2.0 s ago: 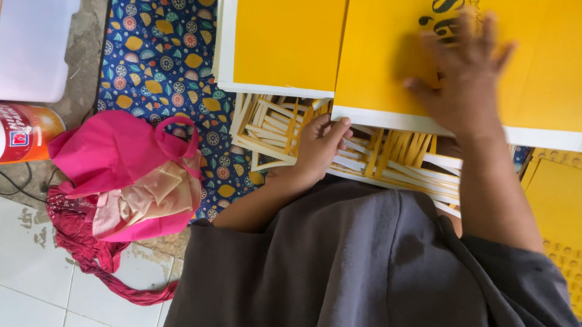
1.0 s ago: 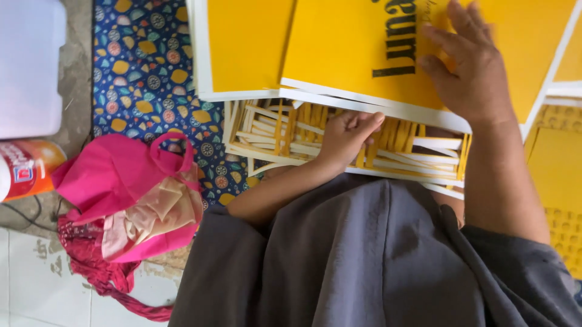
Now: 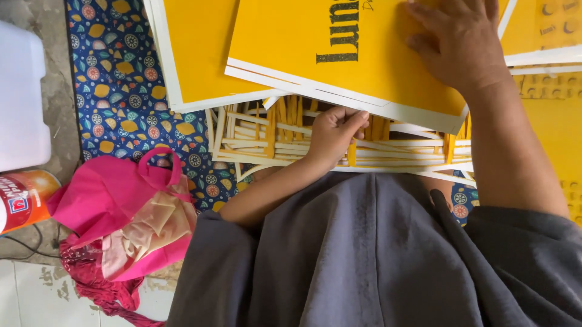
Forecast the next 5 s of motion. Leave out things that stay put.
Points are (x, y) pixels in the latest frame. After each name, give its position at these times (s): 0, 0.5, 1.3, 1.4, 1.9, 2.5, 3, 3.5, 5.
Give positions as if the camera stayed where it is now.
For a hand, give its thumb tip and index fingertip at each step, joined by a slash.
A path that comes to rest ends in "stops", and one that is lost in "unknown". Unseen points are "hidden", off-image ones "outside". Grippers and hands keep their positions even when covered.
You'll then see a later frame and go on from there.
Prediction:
yellow printed doughnut box sheet: (368, 45) (390, 49) (401, 45) (402, 48) (377, 59) (383, 65) (361, 68) (368, 67) (391, 68)
white paper trim strip: (350, 103) (310, 87) (312, 115) (303, 121) (267, 122) (261, 128) (281, 119) (279, 113) (405, 133)
left hand: (364, 116)/(366, 120) (362, 122)/(363, 127) (336, 130)/(334, 134) (324, 134)/(323, 138) (273, 128)/(278, 129) (263, 129)/(268, 129) (274, 120)/(277, 125) (277, 122)/(279, 121) (422, 80)/(444, 54)
right hand: (414, 37)/(411, 6) (404, 49)/(412, 19) (386, 62)/(401, 25) (386, 66)/(397, 40) (355, 85)/(363, 43) (323, 78)/(333, 29) (330, 73)/(325, 39) (331, 57)/(334, 15) (407, 144)/(399, 144)

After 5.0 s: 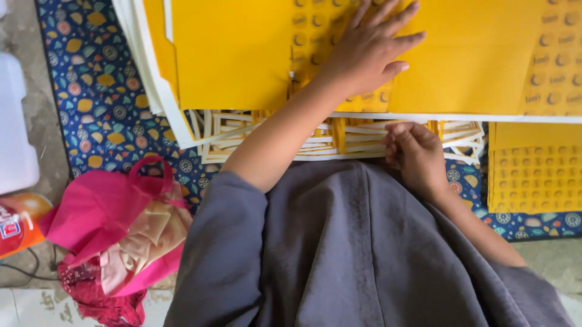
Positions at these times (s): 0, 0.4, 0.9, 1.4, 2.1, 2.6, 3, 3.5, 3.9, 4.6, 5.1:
yellow printed doughnut box sheet: (373, 55) (380, 53) (386, 44) (390, 31) (355, 10) (380, 7) outside outside outside outside outside
white paper trim strip: (396, 116) (399, 112) (420, 114) (491, 106) (472, 127) (544, 117) (538, 122) (574, 105) outside outside outside
left hand: (404, 62)/(422, 34) (405, 56)/(423, 26) (391, 46)/(411, 12) (457, 22)/outside (507, 21)/outside (525, 14)/outside outside (553, 1)/outside (555, 2)/outside stops
right hand: (399, 127)/(391, 128) (404, 112)/(394, 117) (418, 122)/(407, 129) (504, 105)/(493, 107) (476, 127)/(468, 137) (551, 118)/(535, 121) (544, 127)/(525, 127) outside/(570, 109) outside outside outside

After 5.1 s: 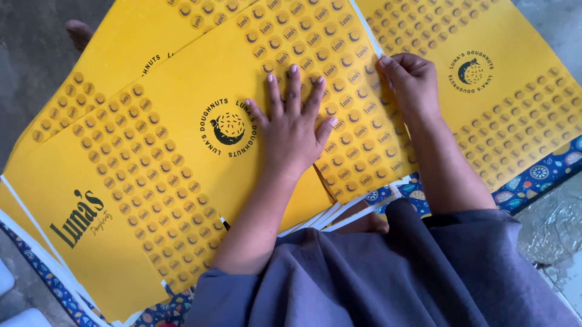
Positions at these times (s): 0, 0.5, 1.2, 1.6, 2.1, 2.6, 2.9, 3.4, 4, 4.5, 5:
yellow printed doughnut box sheet: (218, 145) (219, 147) (219, 151) (215, 155) (229, 195) (298, 127) (363, 117) (503, 112) (484, 100) (482, 101) (476, 102)
white paper trim strip: (379, 55) (385, 39) hidden hidden hidden hidden hidden hidden hidden hidden hidden
left hand: (334, 116)/(321, 78) (333, 117)/(321, 80) (336, 121)/(325, 82) (317, 156)/(295, 114) (152, 284)/(116, 274) (215, 196)/(182, 182) (325, 193)/(342, 156) (421, 99)/(417, 103) (405, 129)/(419, 117) (404, 134)/(419, 122) (394, 143)/(420, 127)
right hand: (386, 60)/(379, 70) (402, 54)/(395, 53) (395, 70)/(398, 56) (414, 114)/(404, 111) unknown

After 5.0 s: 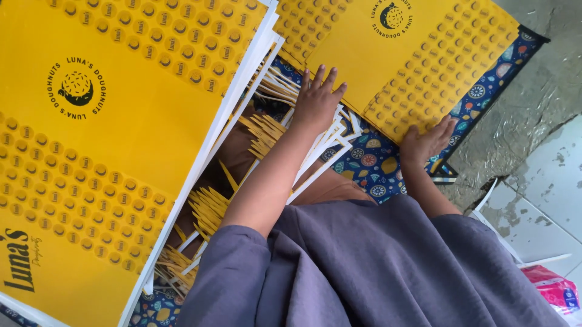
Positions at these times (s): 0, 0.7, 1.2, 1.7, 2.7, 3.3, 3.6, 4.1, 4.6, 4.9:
yellow printed doughnut box sheet: (396, 50) (363, 100) stops
yellow printed doughnut box sheet: (100, 141) (141, 173) (161, 169) (153, 176) (143, 181) (156, 178) (166, 172) (181, 164) (184, 163) (187, 160)
white paper trim strip: hidden hidden hidden hidden outside (86, 316) (146, 269) (189, 246) (172, 265) (177, 259)
left hand: (326, 106)/(345, 86) (197, 196)/(155, 178) (156, 280)/(110, 276) (158, 285)/(119, 280) outside (136, 300)/(110, 300) (146, 279)/(123, 274) (203, 275)/(188, 258) (160, 288)/(181, 276) (157, 285)/(183, 275)
right hand: (413, 126)/(448, 113) (223, 155)/(215, 154) (178, 243)/(153, 223) (195, 230)/(172, 215) (163, 188)/(159, 193) (147, 228)/(127, 227) (155, 188)/(134, 191) (162, 211)/(133, 205) (166, 208)/(139, 200) (151, 240)/(120, 228)

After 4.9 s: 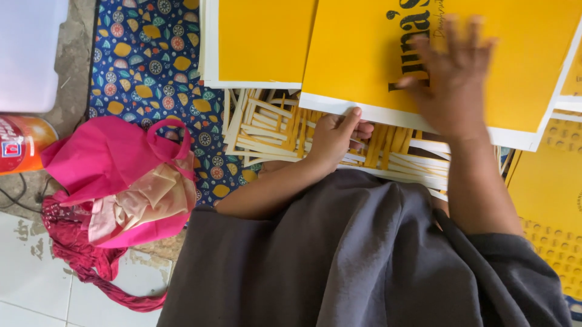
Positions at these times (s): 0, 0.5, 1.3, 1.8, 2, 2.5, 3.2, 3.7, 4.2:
yellow printed doughnut box sheet: (436, 59) (443, 54) (388, 53) (386, 51) (396, 54) (422, 53) (458, 61) stops
white paper trim strip: (400, 119) (379, 137) (360, 109) (335, 103) (326, 107) (348, 119) (327, 107) (321, 106) (323, 112)
left hand: (357, 111)/(366, 129) (363, 130)/(372, 144) (390, 129)/(385, 146) (369, 123)/(370, 130) (365, 122)/(366, 134) (370, 135)/(369, 133) (333, 119)/(322, 97) (341, 119)/(328, 98) (337, 119)/(320, 96)
right hand: (403, 79)/(416, 38) (378, 72)/(391, 35) (424, 64)/(424, 33) (428, 63)/(438, 29) (436, 53)/(446, 21) (430, 66)/(450, 29) (432, 92)/(460, 61) (397, 82)/(412, 34) (391, 77)/(410, 32)

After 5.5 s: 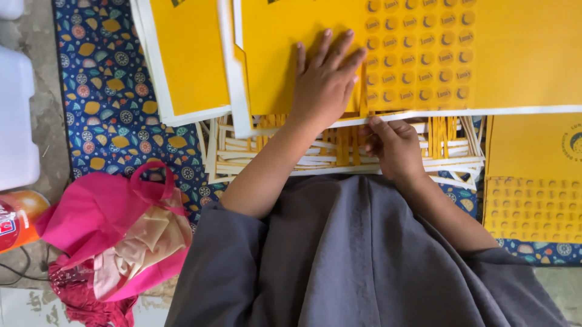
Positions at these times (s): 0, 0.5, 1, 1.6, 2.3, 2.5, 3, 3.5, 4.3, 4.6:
yellow printed doughnut box sheet: (400, 56) (379, 55) (381, 55) (389, 51) (390, 52) (381, 49) (361, 43) (362, 38) (379, 19) (374, 19)
white paper trim strip: (368, 120) (377, 123) (377, 121) (390, 122) (409, 126) (435, 118) (471, 100) (458, 130) (497, 140) (514, 139)
left hand: (355, 75)/(363, 50) (302, 88)/(309, 70) (380, 74)/(379, 38) (372, 77)/(375, 40) (367, 74)/(367, 38) (347, 77)/(344, 43) (378, 71)/(385, 35) (423, 83)/(427, 37) (403, 90)/(410, 45) (403, 86)/(406, 42)
right hand: (377, 119)/(369, 125) (386, 122)/(376, 128) (381, 121)/(373, 126) (396, 119)/(376, 137) (420, 123)/(405, 139) (457, 116)/(440, 122) (497, 98)/(484, 104) (477, 126)/(464, 136) (527, 135)/(493, 147) (559, 138)/(532, 144)

